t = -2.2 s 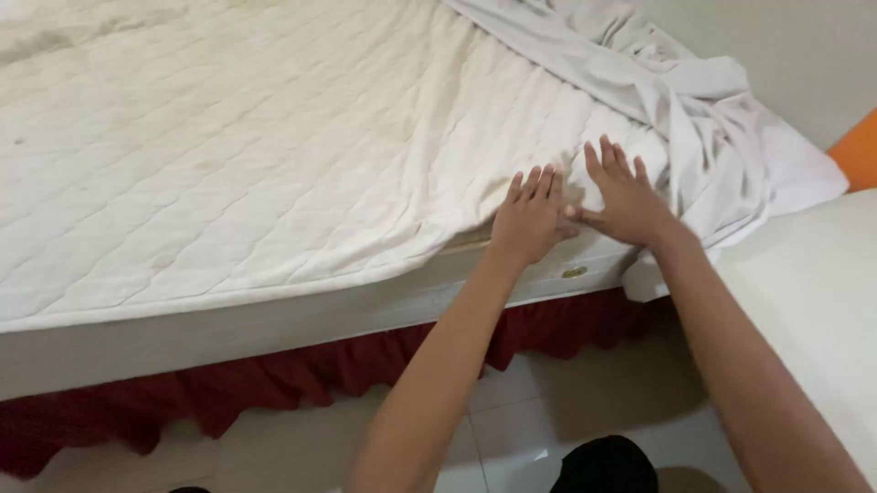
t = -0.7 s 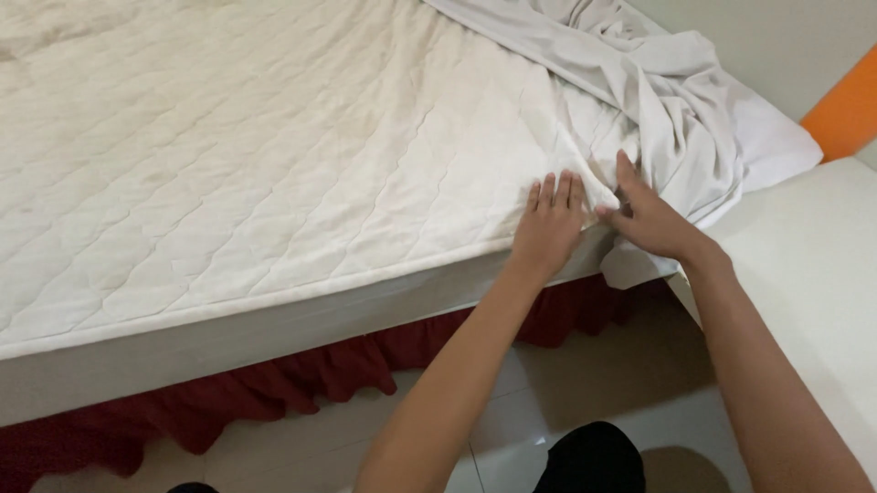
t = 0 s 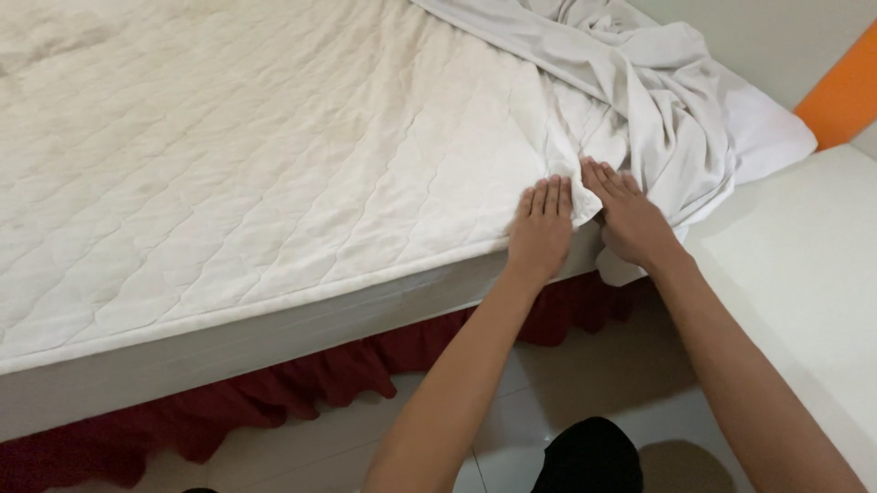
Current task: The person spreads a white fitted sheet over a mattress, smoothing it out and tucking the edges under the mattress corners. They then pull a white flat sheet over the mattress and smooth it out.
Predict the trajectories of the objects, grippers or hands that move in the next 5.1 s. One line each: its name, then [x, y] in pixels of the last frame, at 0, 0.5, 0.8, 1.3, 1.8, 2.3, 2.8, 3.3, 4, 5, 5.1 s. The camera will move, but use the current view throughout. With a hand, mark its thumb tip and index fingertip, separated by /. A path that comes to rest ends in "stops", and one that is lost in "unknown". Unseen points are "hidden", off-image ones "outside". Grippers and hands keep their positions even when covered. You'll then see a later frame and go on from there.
stained white quilted mattress pad: [274, 157] [261, 164] [256, 177] [249, 124] stops
left hand: [572, 225]/[562, 180] [566, 252]/[566, 188] [576, 244]/[564, 195] [441, 179]/[419, 140] [321, 196]/[300, 164] [227, 195]/[208, 166] outside outside unknown
right hand: [616, 219]/[584, 162] [644, 215]/[619, 176] [622, 233]/[601, 193] [449, 176]/[452, 133] [316, 192]/[323, 161] [215, 185]/[221, 158] outside outside unknown

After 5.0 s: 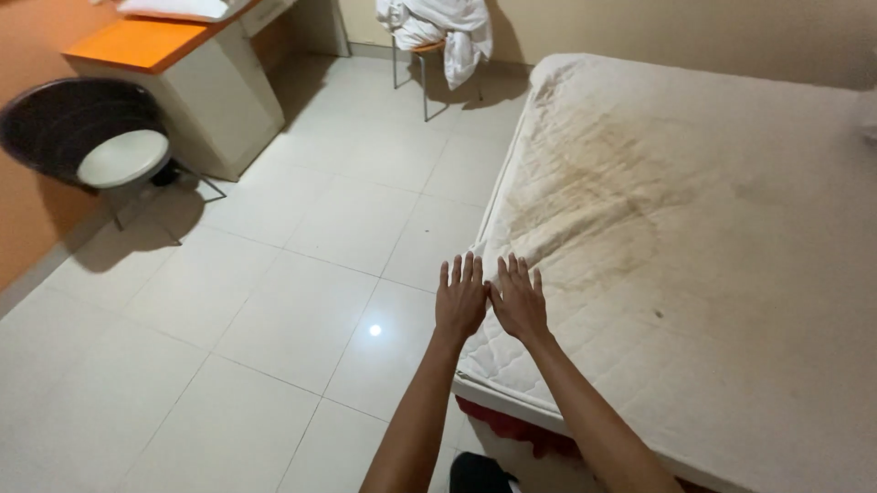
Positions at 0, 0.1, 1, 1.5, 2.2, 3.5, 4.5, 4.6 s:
stained white quilted mattress pad: [713, 246] [713, 246] [713, 246] [713, 246] [549, 267] [479, 309] [528, 291] [525, 295]
left hand: [487, 286]/[476, 258] [484, 278]/[474, 248] [473, 240]/[479, 218] [439, 258]/[453, 238] [415, 358]/[439, 325] [448, 343]/[455, 311] [477, 320]/[491, 313] [478, 320]/[489, 316]
right hand: [488, 285]/[501, 258] [484, 277]/[501, 252] [490, 238]/[512, 224] [457, 251]/[484, 245] [425, 331]/[452, 328] [452, 324]/[459, 318] [469, 333]/[482, 323] [468, 337]/[480, 326]

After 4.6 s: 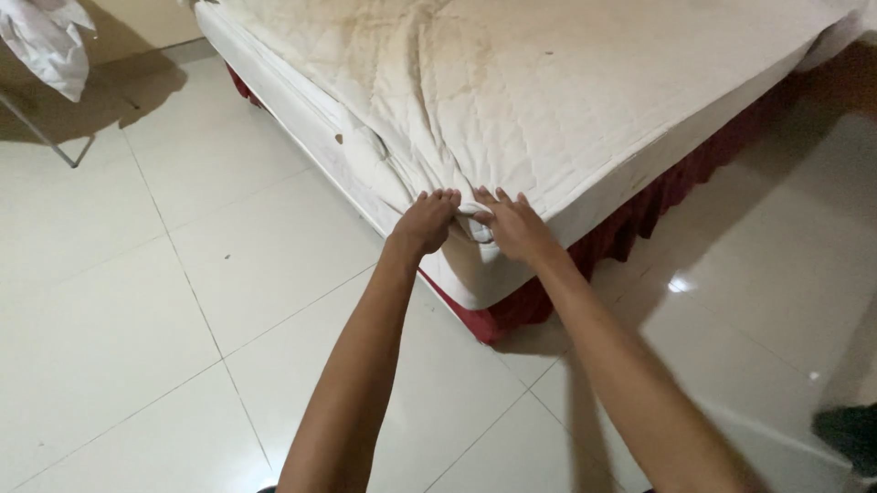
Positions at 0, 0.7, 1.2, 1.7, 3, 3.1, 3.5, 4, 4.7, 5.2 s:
stained white quilted mattress pad: [500, 75] [519, 103] [512, 96] [512, 61] [510, 88] [510, 93] [517, 112] [498, 147] [484, 165] [480, 173]
left hand: [447, 215]/[455, 194] [518, 270]/[515, 246] [503, 264]/[503, 244] [468, 125]/[473, 107] [481, 214]/[465, 166] [463, 200]/[457, 163] [440, 228]/[468, 188] [441, 222]/[468, 184] [490, 253]/[493, 213] [451, 222]/[467, 184]
right hand: [482, 215]/[478, 192] [552, 262]/[539, 236] [543, 259]/[528, 233] [517, 120]/[513, 107] [501, 200]/[507, 141] [498, 207]/[506, 144] [536, 187]/[506, 139] [512, 220]/[536, 183] [497, 247]/[497, 235] [495, 230]/[478, 222]

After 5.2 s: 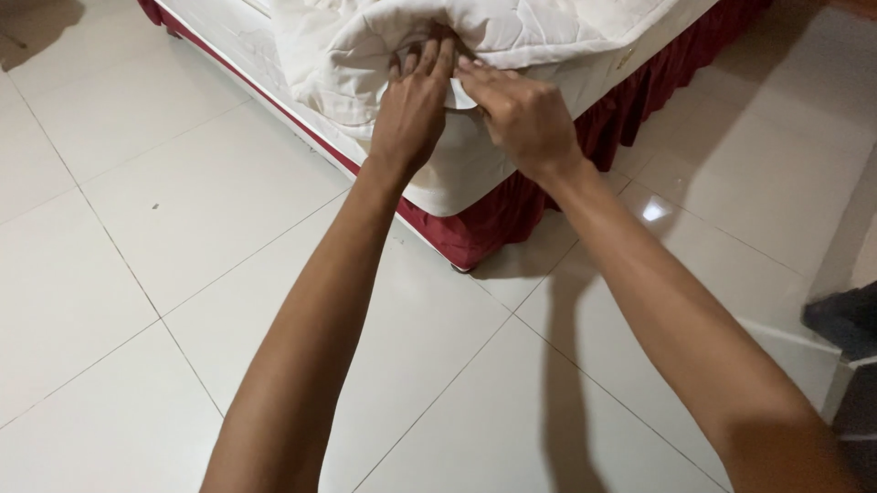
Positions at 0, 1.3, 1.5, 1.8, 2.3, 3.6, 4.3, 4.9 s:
stained white quilted mattress pad: [459, 25] [446, 74] [446, 74] [449, 68] [435, 105] [445, 122] [430, 78] outside
left hand: [428, 93]/[444, 33] [484, 266]/[485, 218] [438, 171]/[453, 116] [406, 141]/[429, 91] [406, 217]/[426, 173] [461, 202]/[487, 156] [472, 205]/[494, 155] [468, 204]/[490, 142]
right hand: [484, 85]/[463, 73] [514, 237]/[516, 176] [512, 150]/[531, 91] [552, 99]/[547, 37] [554, 161]/[542, 110] [522, 165]/[560, 104] [546, 131]/[536, 57] [540, 130]/[531, 70]

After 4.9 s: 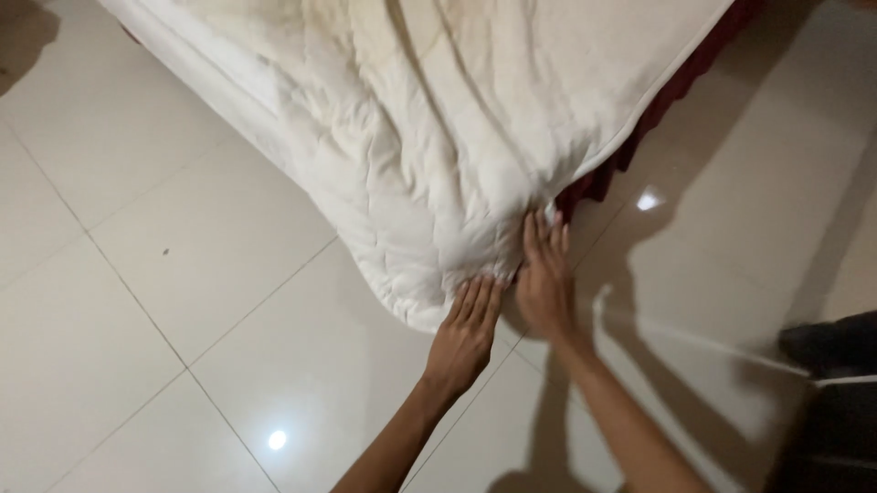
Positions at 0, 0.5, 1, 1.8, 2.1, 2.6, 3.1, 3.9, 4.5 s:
stained white quilted mattress pad: [438, 96] outside outside outside outside outside outside outside outside
left hand: [477, 323]/[495, 281] [458, 260]/[413, 176] outside outside outside outside outside outside outside
right hand: [533, 258]/[528, 215] [472, 249]/[524, 166] unknown

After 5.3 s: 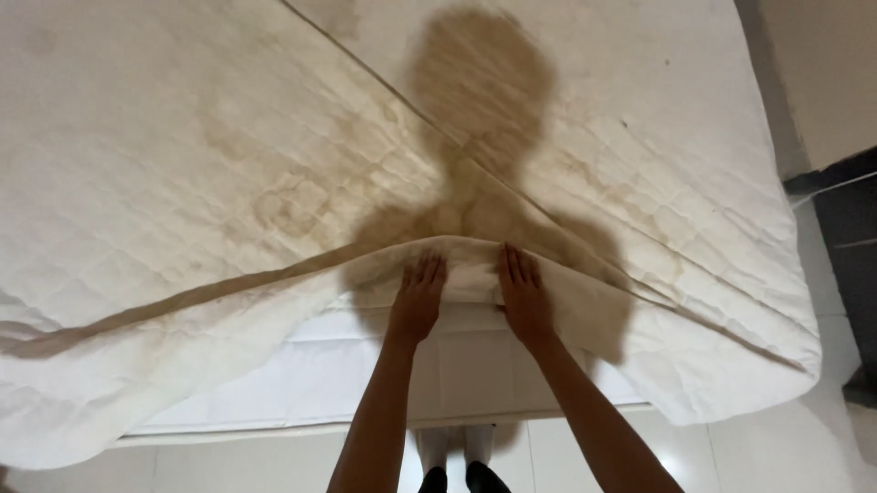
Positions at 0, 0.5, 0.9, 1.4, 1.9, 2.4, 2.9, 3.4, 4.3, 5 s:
stained white quilted mattress pad: [397, 157] [361, 208] [372, 237] [360, 220] [370, 157] [370, 157] [370, 157] [370, 157] [370, 157] outside
left hand: [429, 288]/[440, 257] [374, 417]/[393, 385] outside/[366, 462] outside/[368, 464] outside outside outside outside outside outside
right hand: [489, 309]/[503, 251] [473, 420]/[459, 385] outside/[435, 482] outside/[438, 471] outside outside outside outside outside outside

